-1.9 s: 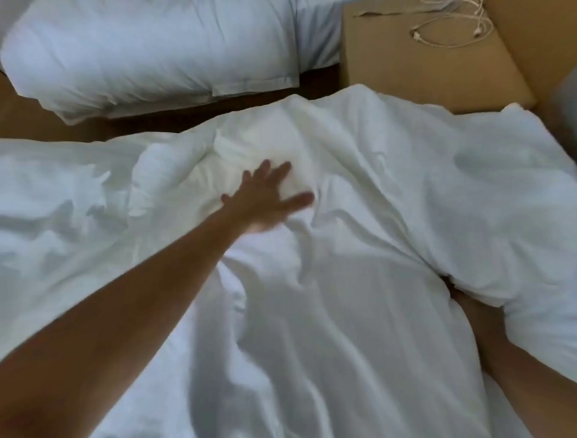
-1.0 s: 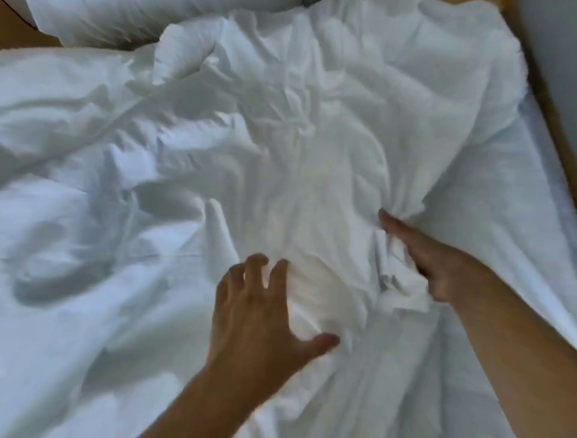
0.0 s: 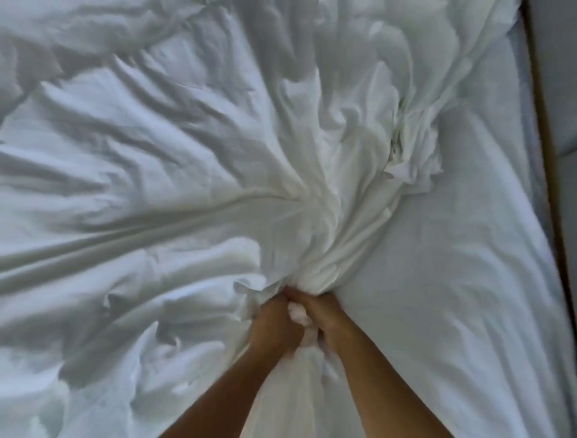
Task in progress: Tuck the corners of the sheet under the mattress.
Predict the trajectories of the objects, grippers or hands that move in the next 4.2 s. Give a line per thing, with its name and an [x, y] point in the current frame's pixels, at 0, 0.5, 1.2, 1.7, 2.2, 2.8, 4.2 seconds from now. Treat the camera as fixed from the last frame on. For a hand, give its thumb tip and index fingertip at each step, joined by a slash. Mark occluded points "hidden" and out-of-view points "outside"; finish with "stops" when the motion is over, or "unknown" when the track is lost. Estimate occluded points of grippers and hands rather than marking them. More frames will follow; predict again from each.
white duvet sheet: [180, 172] [127, 252] [140, 319] [202, 293] [235, 313] [228, 363] [18, 212]
left hand: [293, 321]/[287, 296] outside/[237, 402] outside/[325, 400] [312, 410]/[303, 339] outside/[297, 393] outside/[296, 436] outside
right hand: [281, 300]/[284, 301] outside/[277, 427] outside/[308, 435] outside/[411, 429] outside outside outside/[1, 241]

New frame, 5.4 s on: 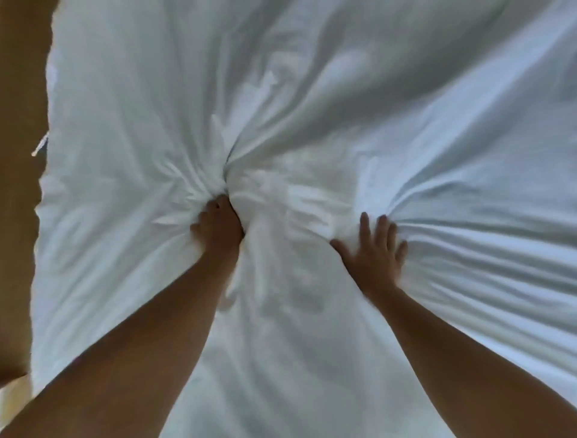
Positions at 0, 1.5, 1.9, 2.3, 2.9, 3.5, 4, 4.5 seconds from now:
white duvet sheet: [343, 172] [475, 300] [460, 332] [425, 378] [517, 416] outside hidden outside
left hand: [227, 210]/[221, 208] [363, 435]/[317, 424] outside outside outside outside unknown
right hand: [337, 241]/[367, 217] [544, 413]/[527, 421] [489, 431]/[480, 430] outside/[465, 433] outside outside outside outside

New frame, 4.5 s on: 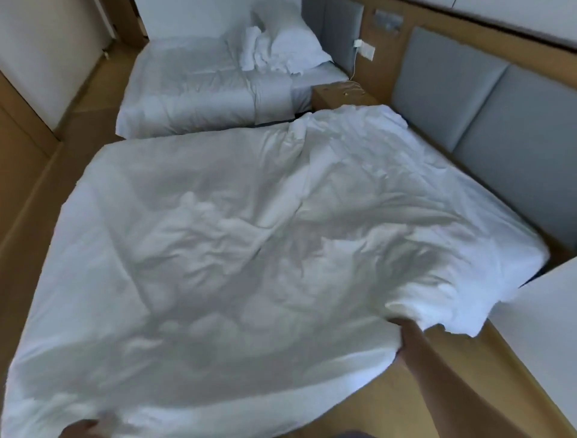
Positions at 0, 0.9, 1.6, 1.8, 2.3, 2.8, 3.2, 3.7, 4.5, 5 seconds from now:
white duvet sheet: [270, 235] [322, 241] [333, 209] [340, 202] [367, 178] [365, 179] [327, 176] [317, 171] [313, 160] [313, 155]
right hand: [385, 324]/[379, 316] [382, 293]/[390, 268] [367, 245]/[368, 230] [377, 210]/[387, 196] [396, 189]/[417, 184] [406, 184]/[421, 182] [344, 167]/[353, 156] [347, 150]/[353, 153] [329, 153]/[330, 148] [335, 133]/[338, 132]

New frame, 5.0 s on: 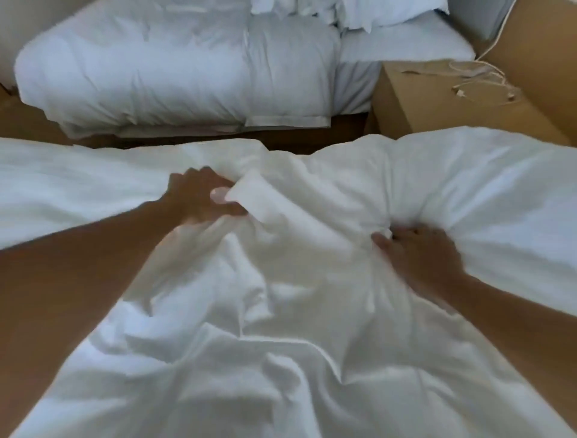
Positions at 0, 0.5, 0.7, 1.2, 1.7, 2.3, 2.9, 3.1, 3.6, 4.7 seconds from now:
white duvet sheet: [279, 307] [278, 265] [286, 263] [370, 286] [418, 282] [305, 340] outside outside hidden hidden
left hand: [247, 209]/[230, 179] [179, 160]/[157, 164] [177, 189]/[162, 191] [434, 229]/[410, 191] [412, 212]/[380, 182] outside/[291, 404] unknown
right hand: [388, 239]/[401, 230] [457, 195]/[484, 206] [447, 217]/[478, 214] [450, 215]/[477, 198] [474, 186]/[493, 168] [350, 365]/[366, 314] outside unknown

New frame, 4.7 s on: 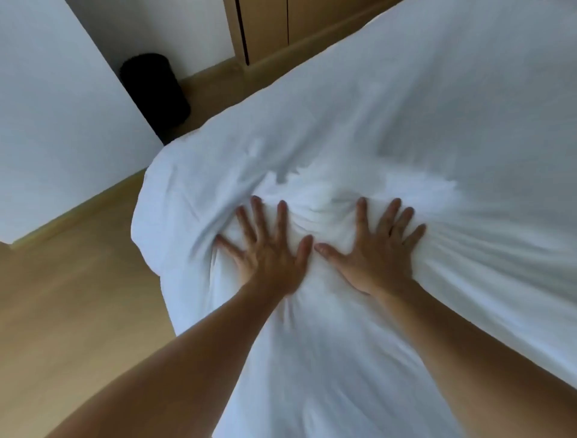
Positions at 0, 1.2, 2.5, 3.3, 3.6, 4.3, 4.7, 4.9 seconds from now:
white duvet sheet: [406, 199] [406, 64] outside outside outside outside outside outside
left hand: [308, 238]/[280, 204] [288, 80]/[285, 101] outside/[440, 13] outside outside outside outside/[563, 12] outside/[564, 38]
right hand: [319, 241]/[368, 199] [293, 84]/[347, 110] outside/[519, 2] outside/[564, 3] outside outside/[506, 4] outside/[490, 10] outside/[546, 8]

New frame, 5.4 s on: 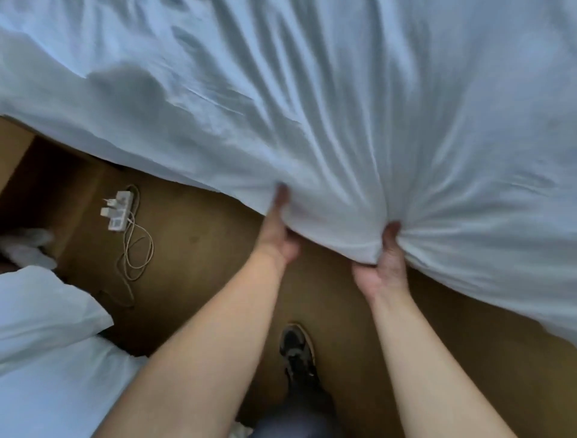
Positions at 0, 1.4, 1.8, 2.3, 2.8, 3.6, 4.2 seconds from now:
white duvet sheet: [316, 90] outside outside outside outside outside outside
left hand: [287, 176]/[300, 183] [38, 74]/[53, 71] [26, 37]/[57, 51] outside/[29, 57] outside outside outside
right hand: [386, 215]/[368, 213] [195, 127]/[207, 140] [129, 84]/[138, 94] [52, 64]/[83, 83] [17, 67]/[46, 87] [15, 83]/[28, 90] outside

